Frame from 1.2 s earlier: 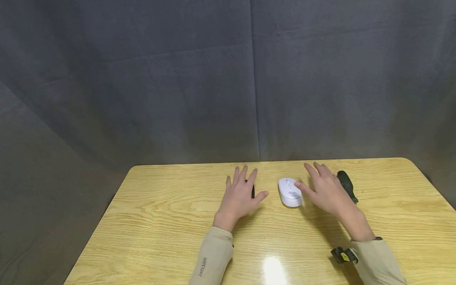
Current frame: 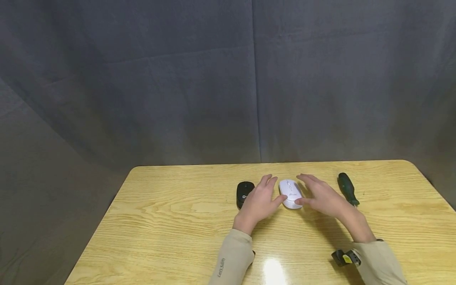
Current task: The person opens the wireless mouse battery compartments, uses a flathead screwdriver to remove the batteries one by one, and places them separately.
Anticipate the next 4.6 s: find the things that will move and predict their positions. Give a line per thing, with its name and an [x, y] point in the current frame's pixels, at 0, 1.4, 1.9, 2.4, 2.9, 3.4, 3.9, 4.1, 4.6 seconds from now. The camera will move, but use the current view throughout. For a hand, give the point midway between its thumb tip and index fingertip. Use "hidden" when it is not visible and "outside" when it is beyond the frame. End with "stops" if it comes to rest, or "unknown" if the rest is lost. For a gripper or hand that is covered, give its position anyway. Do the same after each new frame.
left hand: [279, 184] [285, 190] [286, 190] [285, 189] [285, 184] [285, 185] [283, 183] stops
right hand: [292, 185] [287, 190] [287, 192] [288, 193] [290, 189] [292, 181] stops

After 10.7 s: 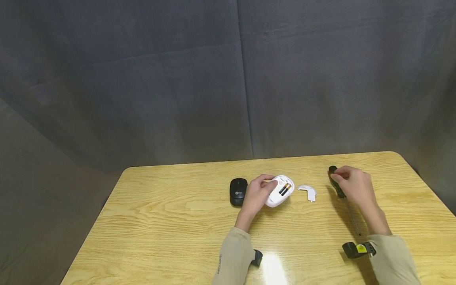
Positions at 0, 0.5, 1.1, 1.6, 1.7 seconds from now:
green-handled screwdriver: [340, 190] [340, 190] [345, 191] [336, 168] [336, 166]
right hand: [328, 173] [336, 175] [338, 190] [328, 165] [330, 163]

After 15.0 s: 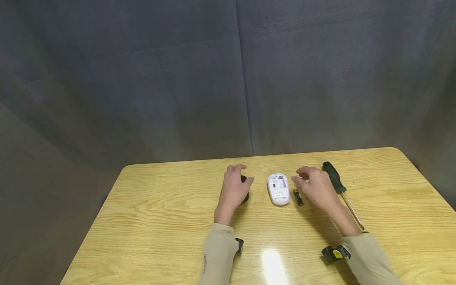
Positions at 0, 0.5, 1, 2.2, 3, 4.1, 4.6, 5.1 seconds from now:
left hand: [250, 170] [243, 180] [235, 185] [239, 188] [238, 189] [238, 185] [242, 183] [241, 174]
right hand: [292, 172] [280, 169] [259, 174] [243, 187] [243, 188] [240, 186] [246, 178] [246, 172]

